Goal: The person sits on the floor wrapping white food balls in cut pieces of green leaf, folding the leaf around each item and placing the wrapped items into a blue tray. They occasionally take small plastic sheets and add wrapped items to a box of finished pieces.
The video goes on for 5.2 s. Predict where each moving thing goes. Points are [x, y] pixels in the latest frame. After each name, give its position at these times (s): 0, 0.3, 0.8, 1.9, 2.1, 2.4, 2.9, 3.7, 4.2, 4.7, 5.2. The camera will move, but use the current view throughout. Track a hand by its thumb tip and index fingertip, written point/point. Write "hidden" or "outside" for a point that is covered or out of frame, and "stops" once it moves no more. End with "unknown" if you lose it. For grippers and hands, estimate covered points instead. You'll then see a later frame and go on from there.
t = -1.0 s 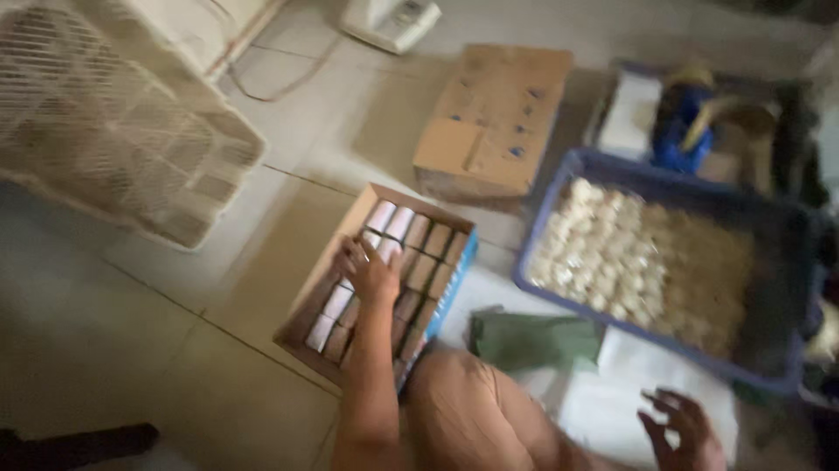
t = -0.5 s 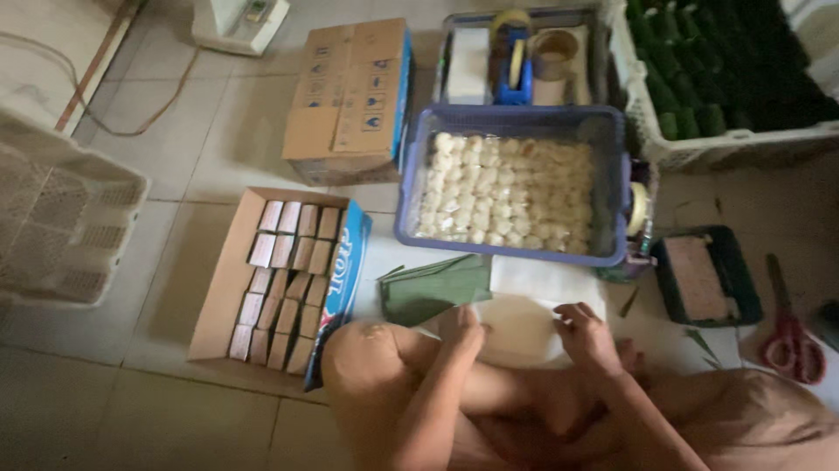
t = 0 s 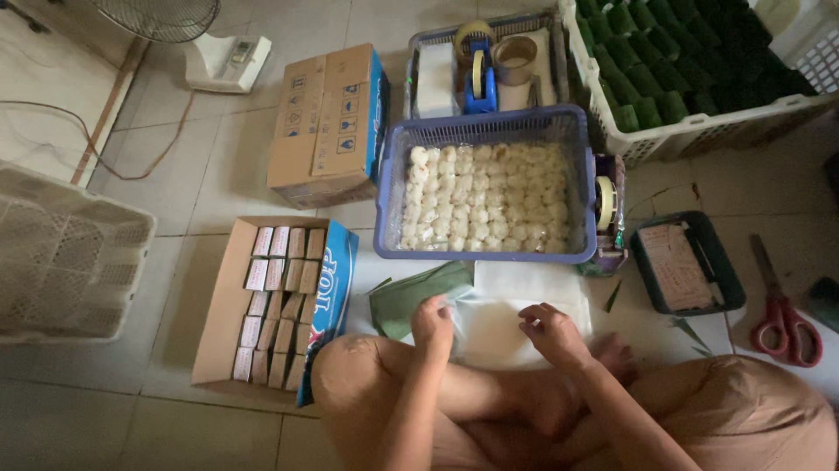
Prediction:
translucent plastic wrapping sheet: [485, 328] [487, 332] [378, 86] [505, 260] [495, 272] [478, 290] [456, 279] [470, 310] [485, 301] [483, 299] hidden
white food ball: hidden hidden hidden [510, 280] [501, 289] [480, 300] [450, 299] [478, 317] [491, 309] [495, 300] hidden
cut green leaf piece: hidden hidden hidden hidden hidden hidden hidden hidden [429, 297] [425, 310] [504, 307]
left hand: [449, 301]/[450, 299] [475, 325]/[472, 323] [395, 119]/[394, 90] [503, 280]/[496, 282] [470, 289]/[488, 283] [473, 289]/[473, 272] [470, 306]/[445, 273] [469, 295]/[466, 297] [400, 309]/[378, 286] [407, 297]/[420, 284] [466, 287]/[481, 279]
right hand: [519, 322]/[519, 312] [503, 337]/[500, 327] [503, 324]/[504, 316] [513, 296]/[523, 266] [502, 304]/[510, 271] [489, 314]/[486, 295] [479, 320]/[486, 282] [487, 316]/[496, 285] [496, 308]/[491, 297] [500, 310]/[495, 291] [494, 312]/[491, 301]

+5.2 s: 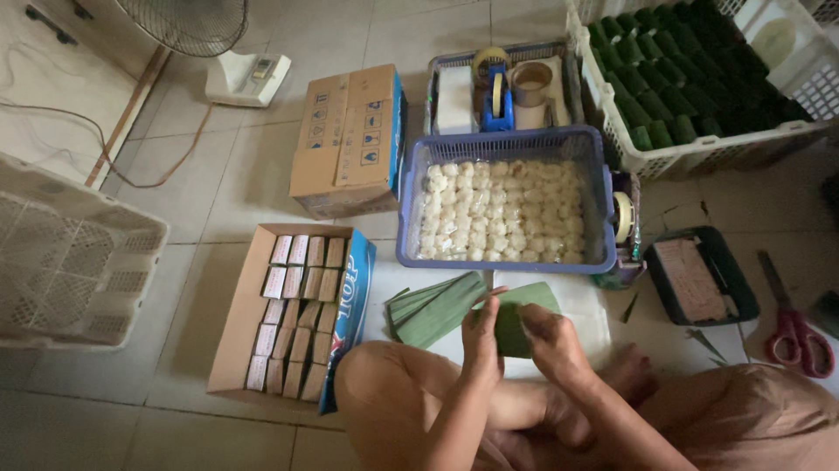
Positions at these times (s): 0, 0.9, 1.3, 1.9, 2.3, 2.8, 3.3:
cut green leaf piece: [524, 318] [504, 329] [535, 318] [540, 304] [526, 302] [513, 305] [505, 329]
small clear plastic sheet: hidden hidden [520, 292] [506, 294] [461, 302] [513, 290] [503, 321]
left hand: [488, 296]/[501, 290] [498, 321]/[492, 307] [509, 278]/[503, 293] [488, 284]/[489, 282] [440, 316]/[437, 309] [514, 307]/[507, 294] [505, 320]/[501, 307]
right hand: [516, 322]/[512, 311] [508, 329]/[515, 317] [533, 312]/[541, 296] [540, 297]/[551, 282] [525, 301]/[537, 295] [530, 308]/[531, 307] [620, 282]/[617, 280]

